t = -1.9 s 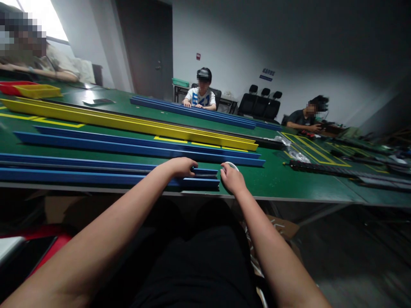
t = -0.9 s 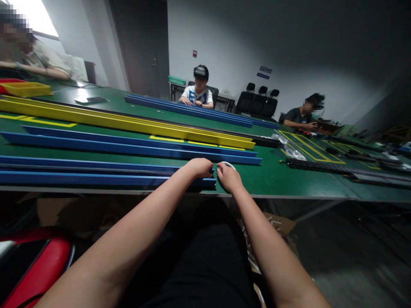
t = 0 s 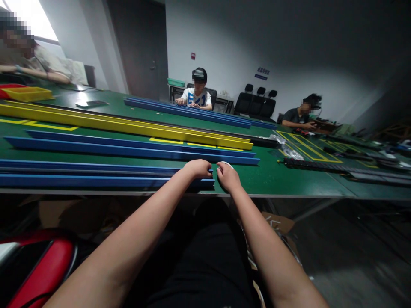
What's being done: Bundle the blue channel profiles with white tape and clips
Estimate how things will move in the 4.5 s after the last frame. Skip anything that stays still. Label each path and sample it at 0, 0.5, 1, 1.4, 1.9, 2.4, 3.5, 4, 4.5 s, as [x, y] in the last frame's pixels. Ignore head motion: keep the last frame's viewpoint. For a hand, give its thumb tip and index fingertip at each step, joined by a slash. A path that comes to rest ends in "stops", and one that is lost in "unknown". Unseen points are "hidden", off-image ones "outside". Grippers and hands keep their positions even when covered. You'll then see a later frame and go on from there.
left hand: [213, 176]/[208, 174] [211, 176]/[208, 174] [211, 176]/[208, 174] [211, 176]/[209, 174] [211, 175]/[208, 174] [205, 176]/[203, 170] [185, 187]/[179, 183] [185, 186]/[188, 178] [197, 187]/[196, 182]

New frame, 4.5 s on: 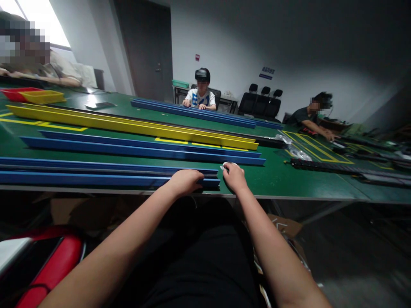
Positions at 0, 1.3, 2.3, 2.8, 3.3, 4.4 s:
pair of blue channel profiles: [107, 175] [104, 175] [99, 175] [90, 175] [91, 175] [100, 174]
white tape roll: [225, 167] [225, 166] [223, 167] [210, 164] [203, 155] [202, 165]
left hand: [202, 187]/[202, 182] [183, 186]/[174, 182] [183, 186]/[174, 182] [184, 186]/[175, 181] [183, 186]/[175, 182] [176, 182]/[171, 169]
right hand: [225, 169]/[223, 167] [225, 169]/[223, 168] [223, 171]/[222, 168] [216, 163]/[213, 159] [210, 150]/[208, 145] [180, 169]/[185, 170]

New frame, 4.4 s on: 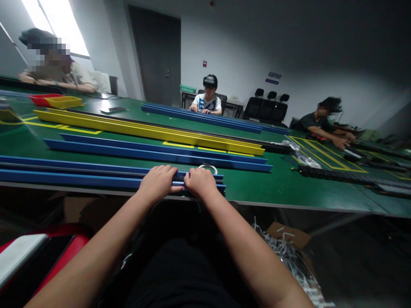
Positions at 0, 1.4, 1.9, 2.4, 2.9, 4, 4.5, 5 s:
pair of blue channel profiles: [112, 177] [152, 180] [177, 182] [177, 183] [197, 184] [221, 187] [252, 191] [257, 191]
left hand: [182, 186]/[177, 173] [215, 193]/[207, 178] [233, 196]/[230, 180] [219, 192]/[208, 179] [231, 193]/[223, 178] [217, 191]/[208, 176] [244, 195]/[239, 180] [222, 192]/[209, 179]
right hand: [187, 174]/[192, 175] [221, 178]/[220, 178] [255, 178]/[253, 182] [231, 178]/[232, 180] [258, 179]/[257, 182] [232, 178]/[232, 179] [265, 181]/[262, 183] [238, 181]/[237, 179]

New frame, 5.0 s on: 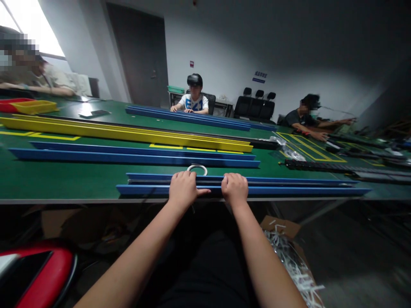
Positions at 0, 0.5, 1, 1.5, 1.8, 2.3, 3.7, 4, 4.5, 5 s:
pair of blue channel profiles: [244, 187] [268, 188] [277, 186] [289, 187] [287, 186] [282, 184] stops
left hand: [210, 191]/[197, 178] [230, 191]/[222, 177] [225, 191]/[213, 179] [219, 191]/[213, 177] [206, 190]/[203, 176] [202, 189]/[199, 173] [194, 191]/[192, 181] stops
right hand: [226, 179]/[225, 177] [247, 177]/[245, 178] [238, 177]/[237, 179] [238, 178]/[236, 177] [223, 179]/[221, 176] stops

